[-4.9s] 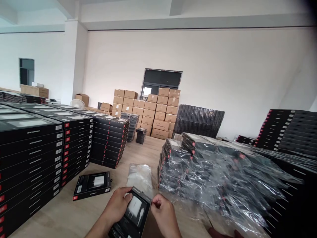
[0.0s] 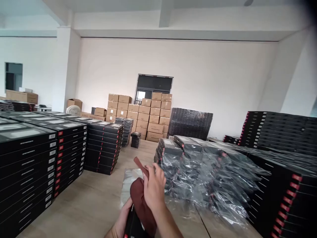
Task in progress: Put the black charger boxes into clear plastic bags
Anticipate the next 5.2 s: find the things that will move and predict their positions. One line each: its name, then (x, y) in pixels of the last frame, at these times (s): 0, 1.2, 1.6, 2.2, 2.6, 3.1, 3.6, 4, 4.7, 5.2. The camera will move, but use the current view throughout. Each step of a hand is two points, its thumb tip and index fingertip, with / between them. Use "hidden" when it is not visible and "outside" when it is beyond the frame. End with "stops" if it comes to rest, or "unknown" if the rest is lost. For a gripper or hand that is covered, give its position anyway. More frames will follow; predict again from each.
black charger box: hidden (118, 200) (146, 218) (138, 216) (133, 214) (136, 222) (133, 224) (132, 225) (133, 227) (132, 230)
clear plastic bag: hidden hidden (131, 189) (131, 187) (138, 192) (139, 200) (138, 198) (138, 199) (138, 199) (143, 203)
dark red cloth: (142, 200) hidden hidden hidden hidden (205, 236) stops

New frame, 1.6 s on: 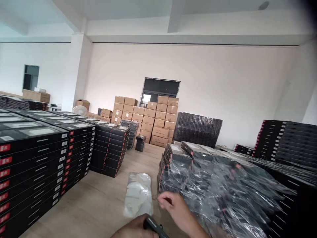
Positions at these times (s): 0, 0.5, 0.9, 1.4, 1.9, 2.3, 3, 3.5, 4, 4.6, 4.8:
black charger box: (156, 229) (147, 225) (142, 222) (142, 232) (140, 233) (138, 235) (139, 237) outside (139, 237) outside outside
clear plastic bag: (139, 194) (137, 192) (146, 199) (147, 207) (145, 205) (145, 206) (146, 206) (152, 211) (148, 211) (144, 216) (145, 215)
right hand: (160, 197)/(157, 204) (140, 184)/(142, 193) (152, 195)/(153, 205) (154, 208)/(153, 217) (147, 222)/(145, 221) (148, 223)/(146, 225) (151, 217)/(149, 224) (162, 213)/(160, 208) (160, 212)/(155, 209) (147, 220)/(141, 224) (148, 226)/(143, 228)

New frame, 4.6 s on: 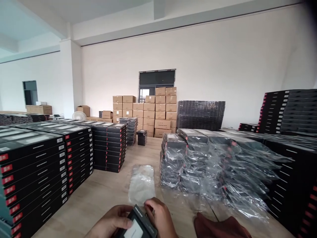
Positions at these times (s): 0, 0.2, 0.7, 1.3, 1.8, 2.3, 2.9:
black charger box: (136, 229) (137, 227) (146, 232) (139, 232) (134, 229) (134, 225) (135, 219)
clear plastic bag: (143, 201) (143, 200) (143, 202) (143, 200) (141, 199) (143, 195) (142, 192)
left hand: (130, 227)/(137, 212) (134, 224)/(141, 215) outside/(146, 210) (132, 230)/(129, 216) (130, 221)/(129, 207) (135, 212)/(137, 205) (130, 206)/(131, 196)
right hand: (148, 205)/(144, 208) (150, 210)/(145, 212) (150, 205)/(149, 208) (150, 204)/(148, 209) (148, 206)/(147, 210) (152, 205)/(150, 207) (152, 209)/(150, 212)

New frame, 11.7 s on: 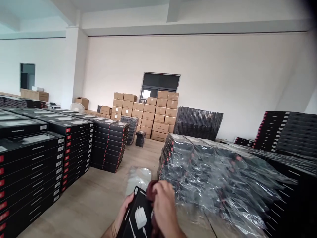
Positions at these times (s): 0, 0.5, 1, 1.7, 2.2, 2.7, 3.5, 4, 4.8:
black charger box: (137, 216) (153, 217) (148, 220) (139, 225) (136, 231) (138, 232) (138, 232) (137, 231) outside
clear plastic bag: (139, 180) (139, 180) (135, 187) (142, 195) (142, 199) (145, 198) (145, 199) (149, 203) (145, 211)
dark red cloth: (154, 197) (198, 233) stops
left hand: (136, 194)/(146, 197) (150, 220)/(153, 209) (146, 233)/(150, 212) (144, 210)/(142, 213) (144, 211)/(141, 216) (146, 212)/(141, 219) (146, 214)/(140, 220) (144, 209)/(138, 216) outside/(128, 216)
right hand: (158, 198)/(149, 199) (171, 197)/(168, 201) (138, 188)/(136, 191) (150, 203)/(149, 208) (144, 219)/(142, 219) (146, 214)/(145, 220) (149, 210)/(148, 217) (160, 209)/(156, 207) (144, 216)/(142, 221)

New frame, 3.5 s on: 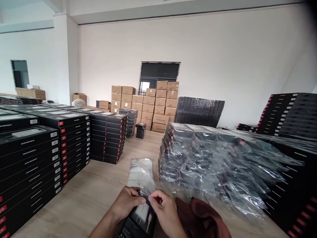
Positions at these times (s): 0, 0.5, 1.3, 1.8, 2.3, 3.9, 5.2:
black charger box: (140, 216) (140, 214) (138, 227) (135, 221) (135, 215) (136, 208) (146, 204)
clear plastic bag: (147, 185) (151, 189) (146, 197) (146, 191) (147, 187) (140, 196) (151, 205)
left hand: (148, 199)/(143, 204) (146, 195)/(140, 201) (130, 224)/(130, 201) (135, 209)/(134, 194) (133, 202)/(136, 190) (126, 229)/(124, 220) outside/(134, 209)
right hand: (151, 195)/(150, 201) (162, 194)/(158, 193) (146, 201)/(145, 205) (151, 201)/(144, 202) (155, 199)/(152, 203) (146, 226)/(141, 205) (159, 188)/(156, 189)

